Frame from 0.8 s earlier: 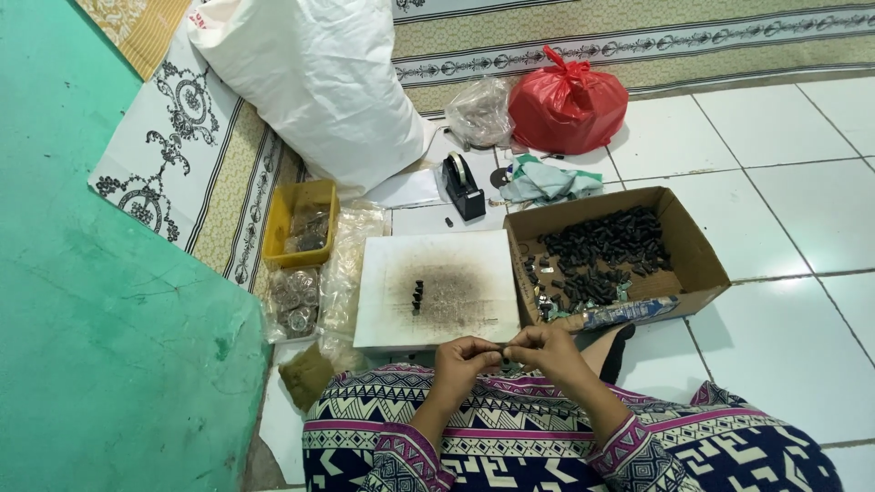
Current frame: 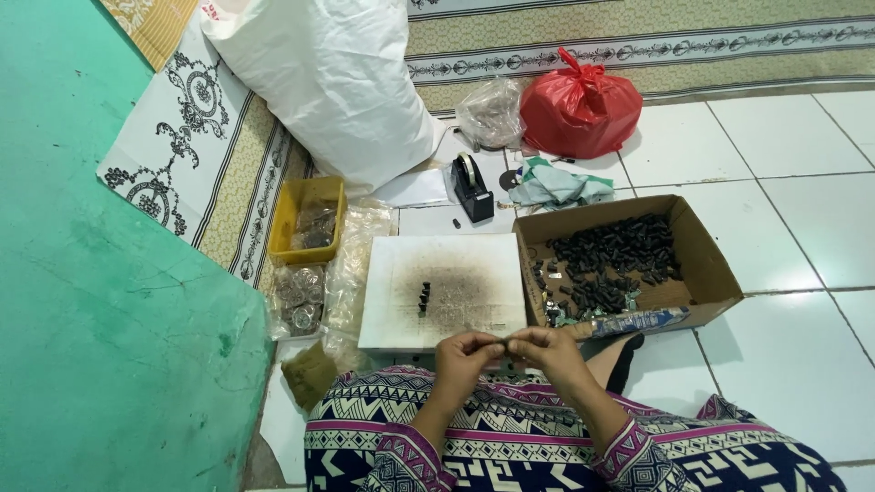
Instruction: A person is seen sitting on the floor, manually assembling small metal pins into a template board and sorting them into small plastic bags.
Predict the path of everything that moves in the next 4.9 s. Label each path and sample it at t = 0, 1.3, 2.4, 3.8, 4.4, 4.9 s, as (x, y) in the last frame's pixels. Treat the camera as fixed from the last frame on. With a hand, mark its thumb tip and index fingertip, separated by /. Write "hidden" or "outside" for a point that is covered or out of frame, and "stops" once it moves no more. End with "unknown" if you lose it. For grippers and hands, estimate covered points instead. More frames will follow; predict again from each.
small black plastic piece: (505, 343) (422, 270) (426, 277) stops
small black plastic piece: hidden hidden hidden (507, 346) (497, 354) (489, 350)
left hand: (498, 350)/(499, 345) (411, 264)/(417, 258) (558, 299)/(560, 297) (504, 357)/(505, 347) (493, 362)/(493, 351) (488, 356)/(488, 345)
right hand: (508, 346)/(505, 346) (431, 277)/(430, 272) (576, 296)/(572, 292) (512, 341)/(510, 346) (499, 353)/(498, 353) (492, 351)/(488, 345)

